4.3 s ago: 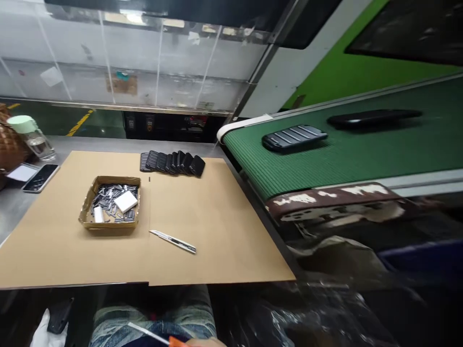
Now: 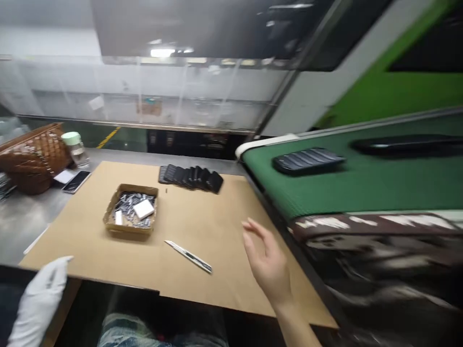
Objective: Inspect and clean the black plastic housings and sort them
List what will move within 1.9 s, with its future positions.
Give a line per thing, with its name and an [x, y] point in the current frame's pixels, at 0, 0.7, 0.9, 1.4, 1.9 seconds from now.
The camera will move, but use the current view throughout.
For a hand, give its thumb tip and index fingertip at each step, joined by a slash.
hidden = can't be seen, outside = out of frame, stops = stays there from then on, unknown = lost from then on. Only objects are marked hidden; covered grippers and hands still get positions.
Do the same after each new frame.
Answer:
black ribbed plastic housing: [307, 161] [279, 153] [190, 215] [167, 257] [168, 261]
right hand: [242, 232]/[243, 221] [266, 153]/[272, 151] [201, 209]/[197, 202] [184, 250]/[175, 251] [183, 252]/[175, 251]

